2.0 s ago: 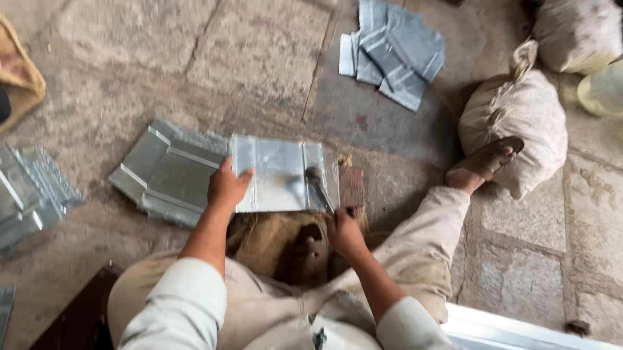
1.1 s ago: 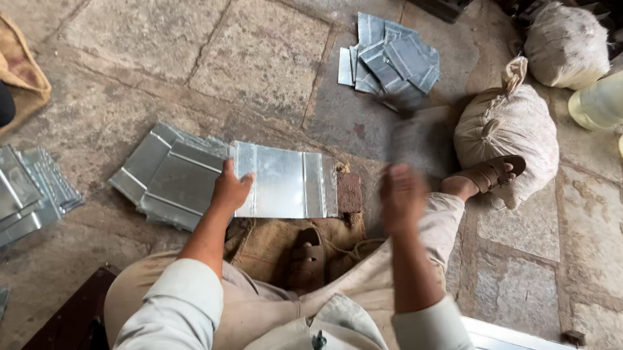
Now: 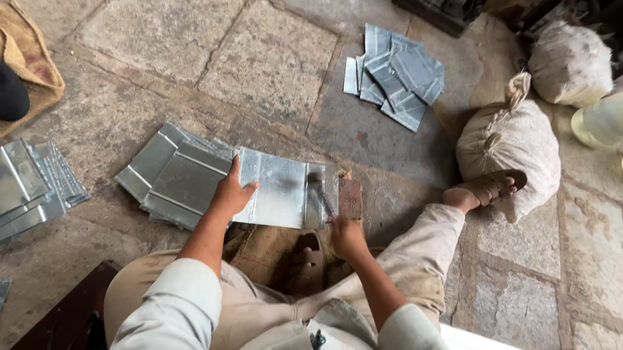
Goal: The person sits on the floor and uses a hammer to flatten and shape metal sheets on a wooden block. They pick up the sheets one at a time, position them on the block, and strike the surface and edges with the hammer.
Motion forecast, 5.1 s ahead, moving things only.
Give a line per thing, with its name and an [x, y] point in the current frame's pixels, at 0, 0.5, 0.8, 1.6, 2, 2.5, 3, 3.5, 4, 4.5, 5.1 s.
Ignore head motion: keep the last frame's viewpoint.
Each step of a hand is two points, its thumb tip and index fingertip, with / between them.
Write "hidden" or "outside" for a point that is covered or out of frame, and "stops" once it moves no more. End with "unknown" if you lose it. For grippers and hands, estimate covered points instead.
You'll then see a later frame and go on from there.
hammer: [321, 196] [465, 209] [337, 165] [402, 124] [325, 183] [405, 187] [455, 123] [353, 142] [330, 176] [338, 172] [344, 173]
left hand: [258, 184]/[232, 154] [258, 184]/[233, 155] [255, 186]/[232, 157] [255, 184]/[231, 153] [256, 183]/[232, 152] [252, 187]/[230, 158] [253, 186]/[232, 157] [252, 187]/[231, 157] [251, 187]/[230, 157] [248, 183]/[227, 155] [245, 177]/[225, 150]
right hand: [338, 203]/[337, 219] [408, 204]/[394, 193] [346, 191]/[346, 200] [391, 167]/[382, 174] [333, 196]/[336, 205] [375, 201]/[365, 196] [424, 168]/[407, 158] [358, 173]/[354, 173] [334, 198]/[332, 212] [345, 193]/[343, 200] [350, 202]/[352, 202]

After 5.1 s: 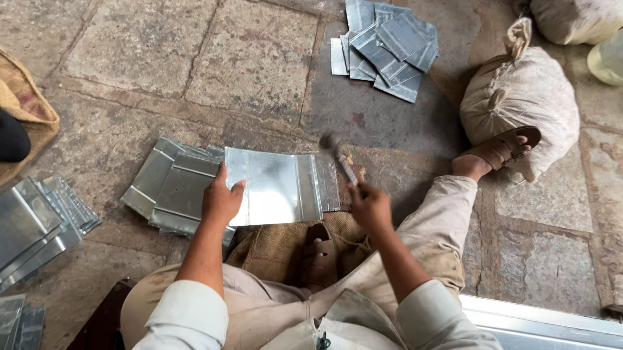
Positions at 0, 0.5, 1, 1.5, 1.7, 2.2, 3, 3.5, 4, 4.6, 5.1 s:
hammer: [343, 161] [347, 168] [334, 188] [345, 183] [337, 169] [333, 185] [355, 150] [337, 174] [331, 189] [333, 185] [347, 194]
creased metal sheet: [273, 187] [272, 186] [273, 185] [271, 180] [271, 178] [267, 179] [266, 178] [264, 175] stops
left hand: [243, 182]/[220, 159] [243, 180]/[220, 159] [245, 179]/[222, 158] [243, 177]/[222, 156] [243, 175]/[221, 154] [239, 172]/[215, 153] [235, 171]/[213, 152] [234, 174]/[221, 157] [231, 173]/[210, 155] stops
right hand: [352, 189]/[356, 189] [354, 191]/[355, 198] [344, 206]/[347, 205] [353, 201]/[349, 203] [352, 193]/[354, 192] [343, 203]/[347, 204] [365, 181]/[361, 183] [349, 201]/[352, 197] [341, 211]/[342, 209] [345, 208]/[348, 210] [351, 219]/[355, 224]

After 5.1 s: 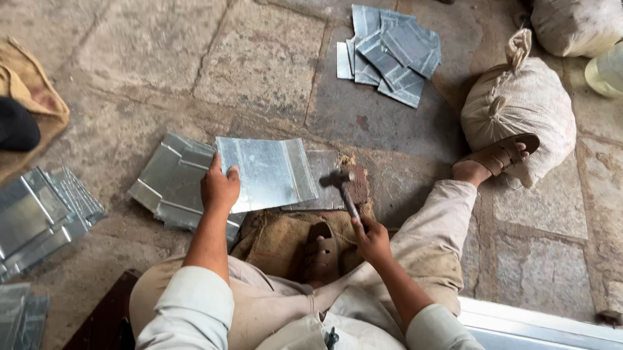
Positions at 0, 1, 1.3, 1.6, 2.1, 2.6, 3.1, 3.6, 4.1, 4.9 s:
hammer: [348, 196] [359, 169] [336, 176] [334, 176] [359, 202] [356, 201] [352, 202] [359, 203] [364, 212] [497, 181]
creased metal sheet: [266, 173] [274, 190] [275, 191] [274, 191] [288, 155] [282, 182] [296, 189] [296, 189] [296, 189] [283, 189]
left hand: [235, 170]/[218, 152] [243, 177]/[229, 157] [244, 179]/[229, 160] [243, 180]/[233, 163] [252, 176]/[246, 177] [251, 208]/[252, 195] [344, 272]/[353, 255] [366, 320]/[371, 292] [278, 261]/[273, 239] [262, 189]/[236, 193]
right hand: [351, 221]/[355, 226] [366, 198]/[365, 194] [345, 199]/[348, 199] [345, 195]/[347, 197] [361, 213]/[356, 224] [355, 212]/[349, 219] [350, 218]/[346, 225] [357, 214]/[354, 221] [359, 219]/[358, 222] [456, 199]/[453, 187]

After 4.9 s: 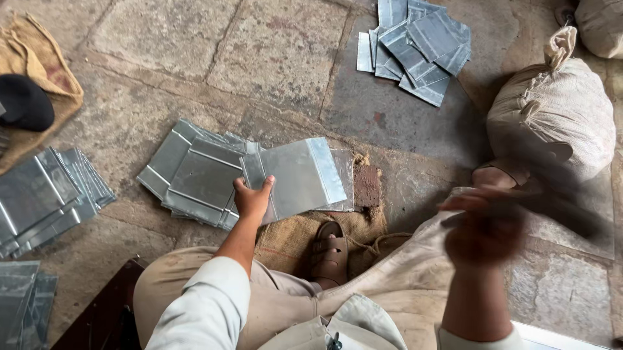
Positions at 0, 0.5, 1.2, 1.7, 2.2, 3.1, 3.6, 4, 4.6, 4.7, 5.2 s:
hammer: [535, 199] [373, 195] [399, 175] [348, 209] [363, 211] [394, 178] [347, 207] [537, 298] [550, 281] [442, 261] [580, 262]
right hand: [484, 213]/[482, 200] [369, 219]/[371, 217] [395, 206]/[389, 210] [358, 226]/[362, 230] [378, 237]/[370, 228] [390, 207]/[387, 213] [356, 220]/[360, 227] [449, 241]/[430, 229] [466, 249]/[449, 222] [428, 258]/[412, 228] [505, 237]/[478, 224]

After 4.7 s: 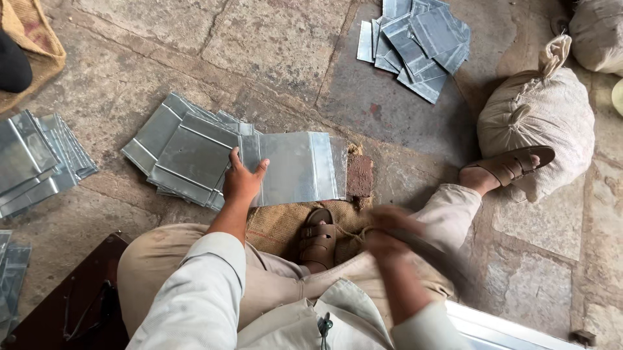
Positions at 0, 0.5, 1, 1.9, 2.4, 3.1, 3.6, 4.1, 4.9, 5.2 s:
hammer: [428, 253] [557, 261] [453, 155] [451, 250] [559, 246] [580, 251] [423, 137] [355, 164] [440, 129] [388, 179]
left hand: [269, 163]/[236, 149] [272, 164]/[240, 148] [272, 164]/[239, 147] [281, 167]/[241, 144] [281, 168]/[240, 145] [281, 167]/[242, 141] [282, 170]/[244, 141] stops
right hand: [415, 249]/[402, 219] [490, 233]/[466, 219] [416, 196]/[411, 195] [397, 223]/[393, 210] [456, 215]/[435, 212] [502, 240]/[510, 217] [415, 169]/[401, 171] [361, 183]/[360, 191] [417, 161]/[407, 163] [370, 191]/[366, 189]

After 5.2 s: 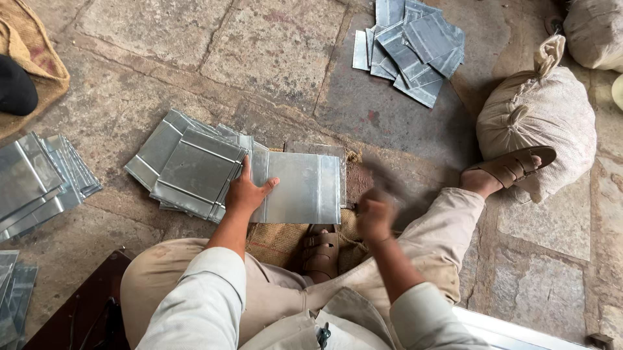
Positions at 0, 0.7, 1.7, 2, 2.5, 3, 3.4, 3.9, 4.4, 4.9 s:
hammer: [382, 185] [335, 181] [393, 142] [337, 161] [335, 175] [330, 174] [351, 181] [349, 184] [344, 189] [344, 195]
creased metal sheet: [294, 188] [293, 190] [291, 189] [289, 190] [290, 189] [288, 185] [290, 182] [285, 179] [283, 177] [282, 175]
left hand: [278, 184]/[242, 157] [276, 184]/[243, 157] [273, 181]/[238, 154] [271, 182]/[237, 158] [270, 177]/[236, 156] [265, 174]/[231, 157] [262, 175]/[229, 159] [258, 173]/[226, 159] [254, 170]/[224, 158] [251, 168]/[223, 157]
right hand: [365, 197]/[361, 196] [347, 190]/[351, 195] [379, 168]/[374, 171] [343, 176]/[347, 186] [346, 190]/[345, 190] [341, 188]/[341, 185] [347, 196]/[345, 194] [349, 202]/[348, 197] [349, 207]/[345, 205] [350, 213]/[348, 212]

